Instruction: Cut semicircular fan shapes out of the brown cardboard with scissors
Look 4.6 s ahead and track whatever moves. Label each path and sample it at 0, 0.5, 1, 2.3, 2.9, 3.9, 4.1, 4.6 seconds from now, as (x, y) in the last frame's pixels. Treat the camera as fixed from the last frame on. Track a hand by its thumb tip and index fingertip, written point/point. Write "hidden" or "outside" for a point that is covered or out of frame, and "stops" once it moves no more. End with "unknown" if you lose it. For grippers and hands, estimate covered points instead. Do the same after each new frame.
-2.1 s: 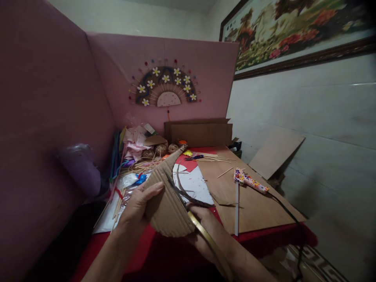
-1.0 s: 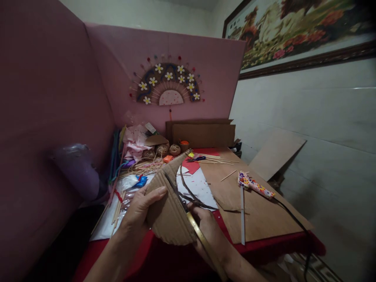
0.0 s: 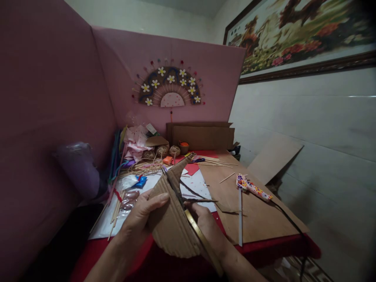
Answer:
corrugated cardboard semicircle stack: (171, 221) (171, 221) (164, 218) (187, 232) (198, 200) (182, 214) (181, 217) (175, 220)
gold-handled scissors: (186, 211) (186, 208) (197, 202) (215, 201) (235, 191) (239, 218) (239, 221) (234, 222)
long curved cardboard offcut: (179, 170) (180, 173) (214, 191) stops
left hand: (169, 196)/(171, 191) (171, 197)/(173, 193) (162, 195)/(162, 189) (195, 224)/(196, 215) (195, 221)/(188, 206) (194, 212)/(179, 195) (193, 216)/(178, 197) (187, 217)/(171, 202)
right hand: (178, 225)/(173, 211) (178, 213)/(180, 217) (196, 201)/(188, 203) (197, 217)/(199, 190) (218, 189)/(220, 181) (212, 213)/(225, 195) (211, 215)/(218, 197) (208, 215)/(215, 196)

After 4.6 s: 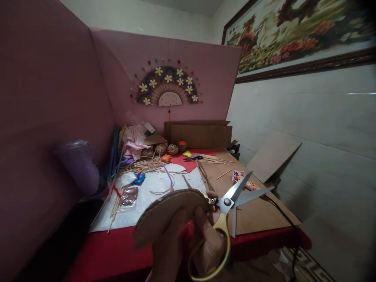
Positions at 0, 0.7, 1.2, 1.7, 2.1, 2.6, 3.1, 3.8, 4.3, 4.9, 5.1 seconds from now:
corrugated cardboard semicircle stack: (169, 211) (140, 178) (138, 178) (138, 178) (138, 178) (138, 178) (138, 178) (140, 179) (140, 179) (142, 180) (143, 182)
gold-handled scissors: (224, 211) (185, 205) (184, 202) (184, 203) (185, 203) (185, 202) (185, 202) (186, 207) (185, 206) (187, 208) (187, 208)
left hand: (180, 208)/(166, 195) (145, 174)/(142, 170) (144, 171)/(138, 164) (144, 172)/(136, 163) (146, 171)/(138, 162) (146, 170)/(137, 163) (148, 171)/(137, 164) (147, 173)/(136, 164) (148, 176)/(140, 166) (150, 176)/(140, 167) (151, 179)/(144, 171)
right hand: (200, 206)/(208, 189) (176, 223)/(178, 209) (170, 216)/(176, 206) (170, 216)/(177, 210) (173, 214)/(177, 207) (177, 218)/(178, 207) (174, 215)/(177, 205) (173, 220)/(178, 211) (175, 224)/(182, 217) (176, 220)/(177, 214) (177, 225)/(178, 210)

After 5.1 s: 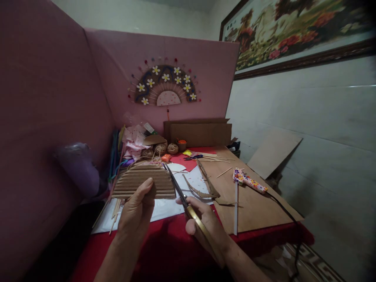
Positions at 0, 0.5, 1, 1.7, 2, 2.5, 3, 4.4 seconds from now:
corrugated cardboard semicircle stack: (143, 183) (144, 181) (146, 182) (145, 187) (145, 187) (146, 188) (144, 184) (154, 208)
gold-handled scissors: (188, 208) (187, 206) (189, 208) (186, 210) (187, 210) (187, 210) (192, 199) (205, 203)
left hand: (151, 180)/(143, 171) (151, 178)/(144, 170) (153, 179)/(145, 170) (149, 184)/(143, 174) (150, 186)/(145, 174) (151, 186)/(146, 174) (145, 181)/(140, 168) (161, 195)/(156, 183)
right hand: (178, 225)/(179, 210) (186, 229)/(181, 211) (179, 219)/(178, 209) (184, 231)/(179, 218) (175, 234)/(186, 222) (175, 226)/(184, 224) (180, 209)/(183, 202) (196, 206)/(189, 203)

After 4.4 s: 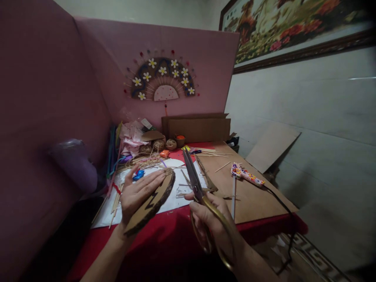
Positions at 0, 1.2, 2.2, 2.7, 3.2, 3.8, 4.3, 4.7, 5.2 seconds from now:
corrugated cardboard semicircle stack: (152, 203) hidden (135, 167) (134, 167) (134, 167) (138, 168) (141, 169) (142, 169) (154, 174)
gold-handled scissors: (201, 197) (204, 180) (195, 155) (197, 158) stops
long curved cardboard offcut: (207, 178) (207, 178) (207, 178) (192, 142) hidden hidden hidden hidden hidden
small thin cardboard scrap: (227, 197) (227, 197) (227, 197) (227, 197) (220, 193) (213, 189) hidden hidden hidden
floral-patterned glue gun: (246, 175) (246, 175) (246, 175) (246, 175) (246, 175) (246, 175) (246, 175) (239, 170) (239, 174)
right hand: (193, 200)/(186, 198) (203, 193)/(202, 183) (196, 154)/(196, 153) (209, 159)/(211, 165) (189, 192)/(189, 182) (217, 188)/(218, 186) (216, 170)/(216, 173) (238, 170)/(241, 166) (242, 175)/(238, 171)

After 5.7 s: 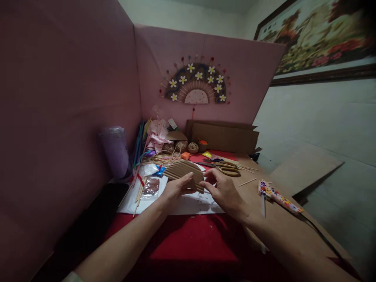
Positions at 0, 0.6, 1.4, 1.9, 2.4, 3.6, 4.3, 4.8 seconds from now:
corrugated cardboard semicircle stack: (185, 175) (189, 175) (197, 177) (199, 173) (198, 176) (202, 177) (194, 176) (162, 170)
left hand: (194, 174)/(197, 175) (197, 174)/(201, 179) (195, 172)/(196, 170) (192, 170)/(195, 169) (200, 176)/(202, 175) (191, 168)/(191, 169) (182, 170)/(180, 169) (150, 166)/(149, 163)
right hand: (202, 183)/(203, 180) (202, 181)/(208, 176) (212, 175)/(214, 179) (215, 171)/(218, 175) (212, 174)/(214, 177) (211, 177)/(213, 175) (219, 168)/(216, 172) (216, 171)/(215, 176)

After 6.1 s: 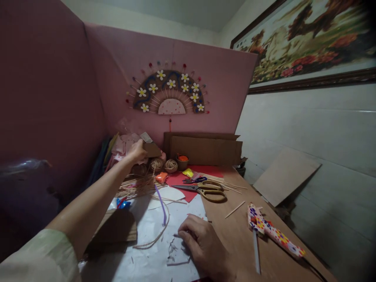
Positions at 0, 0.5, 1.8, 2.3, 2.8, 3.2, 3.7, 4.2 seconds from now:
plain brown cardboard semicircle: (151, 150) (158, 136) (175, 149) (174, 151) hidden hidden hidden hidden
left hand: (145, 154)/(145, 145) (152, 135)/(153, 129) (180, 149)/(178, 146) (175, 150)/(174, 149) (131, 157)/(132, 157) (113, 130)/(116, 130) (139, 157)/(135, 158) (127, 133)/(122, 131)
right hand: (182, 233)/(181, 239) (181, 236)/(179, 240) (177, 241)/(177, 240) (179, 241)/(179, 244) (179, 242)/(179, 247) (179, 245)/(179, 248) stops

